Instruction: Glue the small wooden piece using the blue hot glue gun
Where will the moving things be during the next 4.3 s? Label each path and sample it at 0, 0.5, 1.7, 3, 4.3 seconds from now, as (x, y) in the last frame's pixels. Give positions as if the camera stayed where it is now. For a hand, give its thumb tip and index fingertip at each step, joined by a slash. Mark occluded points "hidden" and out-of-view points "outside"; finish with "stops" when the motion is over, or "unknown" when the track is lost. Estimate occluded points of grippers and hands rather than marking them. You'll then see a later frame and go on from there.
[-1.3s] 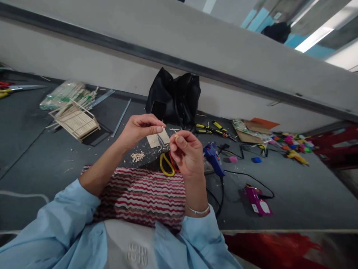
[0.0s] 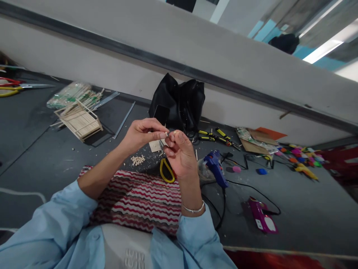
right hand: (177, 131)/(175, 139) (176, 129)/(174, 138) (171, 134)/(171, 141) (170, 138)/(170, 143) (172, 135)/(173, 138)

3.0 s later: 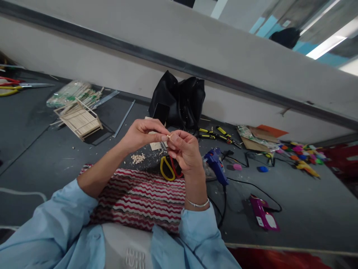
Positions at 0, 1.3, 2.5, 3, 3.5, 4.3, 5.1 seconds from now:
small wooden stick piece: (168, 137) (167, 131) (169, 136) (166, 128) (168, 130) (169, 130) (170, 134)
left hand: (172, 139)/(170, 136) (169, 134)/(169, 131) (171, 140)/(170, 139) (167, 131)/(165, 127) (169, 133)/(167, 129) (170, 133)/(167, 128) (171, 137)/(172, 133)
right hand: (170, 135)/(171, 141) (173, 132)/(173, 135) (167, 137)/(171, 142) (174, 133)/(175, 132) (172, 132)/(171, 132) (174, 131)/(173, 130) (171, 133)/(174, 138)

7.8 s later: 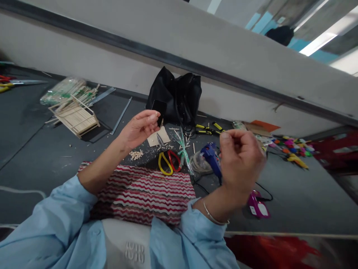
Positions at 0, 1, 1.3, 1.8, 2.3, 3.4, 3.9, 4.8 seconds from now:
blue hot glue gun: (212, 158) (211, 154) (211, 153) (196, 125) (185, 127) (182, 126) stops
small wooden stick piece: (157, 117) (152, 108) (153, 109) (152, 110) (154, 110) stops
left hand: (158, 116)/(157, 114) (153, 105)/(150, 108) (153, 106)/(151, 109) (152, 105)/(150, 110) (154, 107)/(151, 113) stops
right hand: (223, 133)/(222, 138) (206, 161)/(211, 152) (211, 159)/(213, 155) (202, 129)/(178, 133) (190, 128)/(170, 137) (186, 127)/(168, 136) stops

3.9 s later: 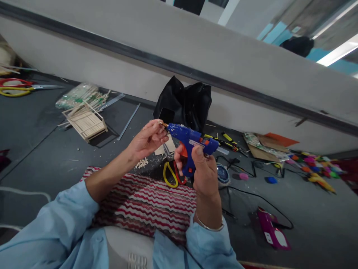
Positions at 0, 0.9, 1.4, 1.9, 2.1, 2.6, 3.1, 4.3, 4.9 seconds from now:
blue hot glue gun: (191, 141) (191, 141) (191, 141) (192, 141) (192, 141) (192, 141) (191, 140) (231, 144) (221, 168)
small wooden stick piece: (161, 123) (161, 123) (161, 124) (162, 123) (162, 124) (162, 124) (161, 124) (160, 121) (154, 115)
left hand: (164, 120)/(160, 123) (163, 119)/(160, 123) (163, 119)/(160, 123) (164, 119)/(159, 124) (164, 120)/(160, 125) (164, 120)/(161, 124) (163, 121)/(161, 125) (162, 117)/(157, 124) (157, 110)/(152, 116)
right hand: (194, 143)/(175, 149) (194, 142)/(176, 150) (194, 141)/(176, 150) (195, 141)/(176, 150) (195, 141)/(177, 149) (194, 140)/(177, 151) (195, 140)/(178, 151) (218, 148)/(213, 148) (214, 171)/(225, 169)

